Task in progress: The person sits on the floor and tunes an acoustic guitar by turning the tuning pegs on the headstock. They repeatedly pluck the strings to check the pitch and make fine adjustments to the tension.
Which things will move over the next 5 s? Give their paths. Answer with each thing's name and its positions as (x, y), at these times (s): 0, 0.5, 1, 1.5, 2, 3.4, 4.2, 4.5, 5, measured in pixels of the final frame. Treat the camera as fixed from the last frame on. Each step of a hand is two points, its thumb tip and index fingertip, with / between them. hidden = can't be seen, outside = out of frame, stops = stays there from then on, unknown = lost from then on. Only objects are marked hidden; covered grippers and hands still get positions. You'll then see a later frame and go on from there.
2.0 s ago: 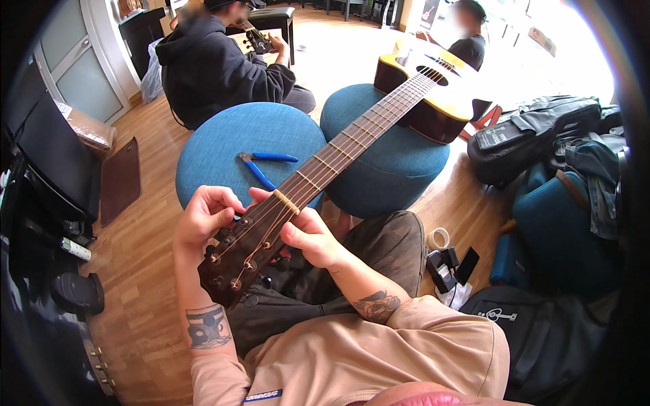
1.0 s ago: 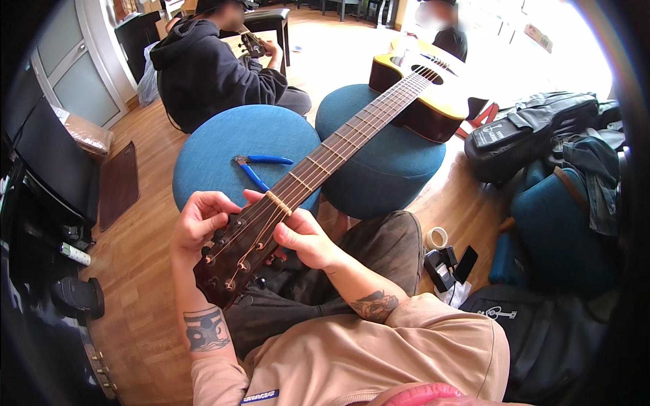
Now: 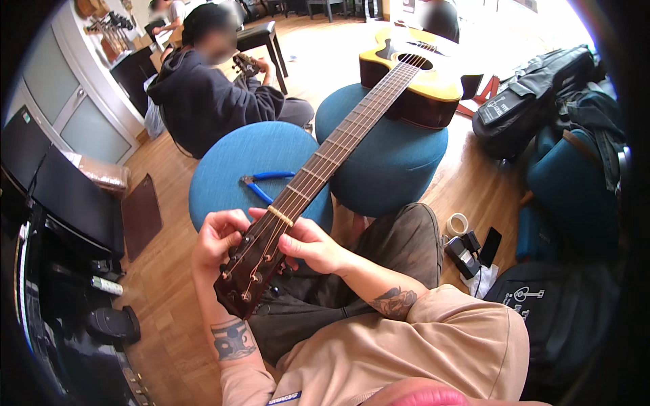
acoustic guitar: (357, 124) (364, 122) (364, 123) (364, 124) (350, 134) (331, 158) stops
left hand: (243, 238)/(243, 229) (240, 240)/(243, 231) (245, 222)/(252, 230) (245, 233)/(243, 224) (251, 228)/(247, 237) (255, 225)/(258, 216) (247, 236)/(247, 229) (253, 225)/(257, 221) (257, 225)/(262, 223)
right hand: (281, 240)/(257, 211) (280, 242)/(257, 211) (279, 242)/(257, 213) (282, 243)/(259, 213) (285, 239)/(264, 208) (294, 236)/(269, 204) stops

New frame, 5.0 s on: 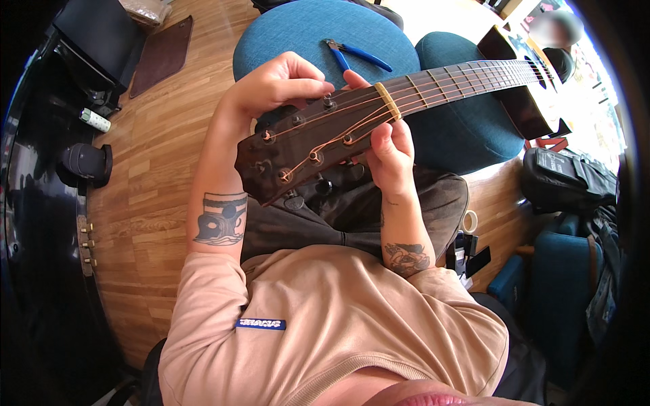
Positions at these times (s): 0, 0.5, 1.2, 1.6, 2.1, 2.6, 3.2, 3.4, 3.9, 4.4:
acoustic guitar: (462, 82) (459, 82) (461, 80) (460, 81) (464, 82) (483, 76) stops
left hand: (325, 92)/(326, 95) (328, 89)/(330, 85) (318, 89)/(314, 81) (325, 88)/(323, 89) (328, 95)/(313, 107) (310, 89)/(305, 90) (297, 93)/(286, 104) (304, 95)/(289, 104) (288, 100)/(293, 90) (298, 97)/(300, 97)
right hand: (385, 126)/(357, 76) (379, 122)/(354, 77) (376, 123)/(353, 77) (376, 123)/(354, 77) (384, 129)/(349, 83) (357, 127)/(335, 78) (356, 128)/(332, 81) (355, 125)/(334, 81) (353, 126)/(332, 82) (362, 128)/(341, 81)

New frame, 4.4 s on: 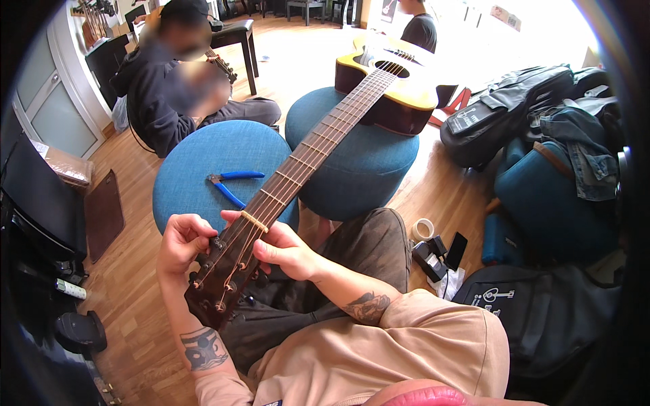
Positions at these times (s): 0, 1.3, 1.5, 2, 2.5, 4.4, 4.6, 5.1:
left hand: (208, 239)/(212, 235) (211, 242)/(211, 238) (215, 239)/(215, 244) (213, 247)/(211, 238) (212, 238)/(215, 228) (217, 230)/(223, 232) (222, 230)/(225, 236) (217, 247)/(216, 238)

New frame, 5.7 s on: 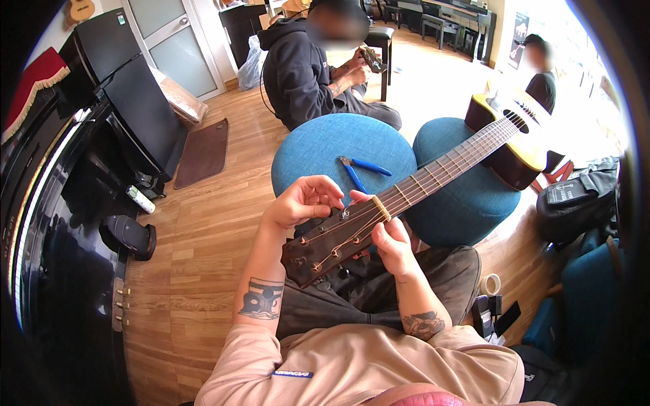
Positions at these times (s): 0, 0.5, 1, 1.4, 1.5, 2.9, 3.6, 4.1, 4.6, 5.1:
acoustic guitar: (460, 159) (460, 159) (444, 175) (440, 174) (440, 174) (455, 164) (460, 163) (459, 162) (445, 170) (442, 171)
left hand: (333, 211)/(340, 196) (335, 208)/(341, 205) (345, 205)/(344, 211) (344, 204)/(344, 206) (345, 202)/(345, 205) (339, 207)/(336, 216) (337, 206)/(338, 205) (332, 213)/(339, 209) (338, 200)/(333, 209) (335, 203)/(337, 207)

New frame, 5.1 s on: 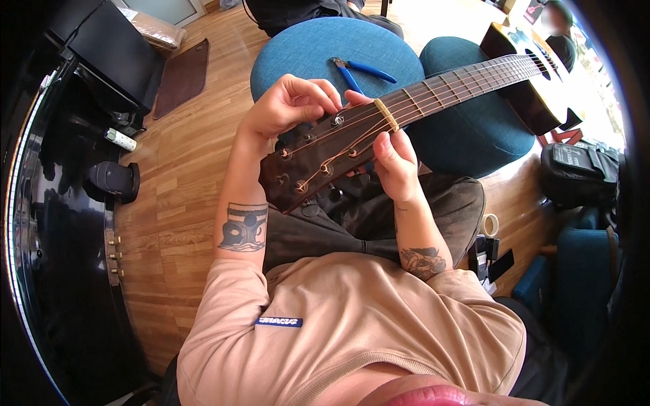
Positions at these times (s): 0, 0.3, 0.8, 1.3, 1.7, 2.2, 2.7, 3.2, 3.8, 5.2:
left hand: (325, 109)/(328, 115) (335, 110)/(328, 123) (327, 115)/(329, 108) (320, 116)/(330, 111) (327, 110)/(326, 117) (326, 113)/(340, 81) (327, 111)/(332, 98) (323, 110)/(327, 115) (322, 116)/(329, 110) unknown
right hand: (381, 132)/(355, 96) (382, 134)/(356, 96) (383, 136)/(355, 97) (382, 132)/(353, 96) (386, 132)/(355, 96) (384, 131)/(354, 98) (385, 134)/(354, 98) (383, 136)/(355, 97) (382, 137)/(353, 99) (397, 141)/(357, 98)

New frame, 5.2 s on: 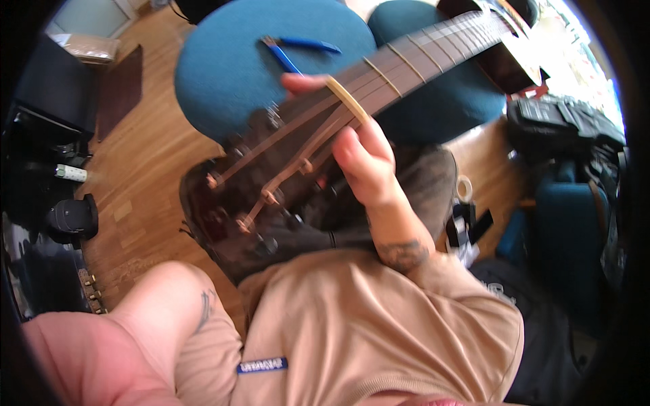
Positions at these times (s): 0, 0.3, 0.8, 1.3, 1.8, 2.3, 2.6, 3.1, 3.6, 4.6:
acoustic guitar: (427, 53) (424, 39) (401, 37) (413, 36) (418, 40) (422, 34) (423, 34) (426, 32) (425, 31) (419, 33)
right hand: (349, 131)/(293, 81) (335, 129)/(300, 62) (318, 98)/(285, 55) (314, 103)/(287, 57) (314, 111)/(286, 62) (303, 106)/(280, 62) (300, 105)/(279, 64) (297, 105)/(275, 64) stops

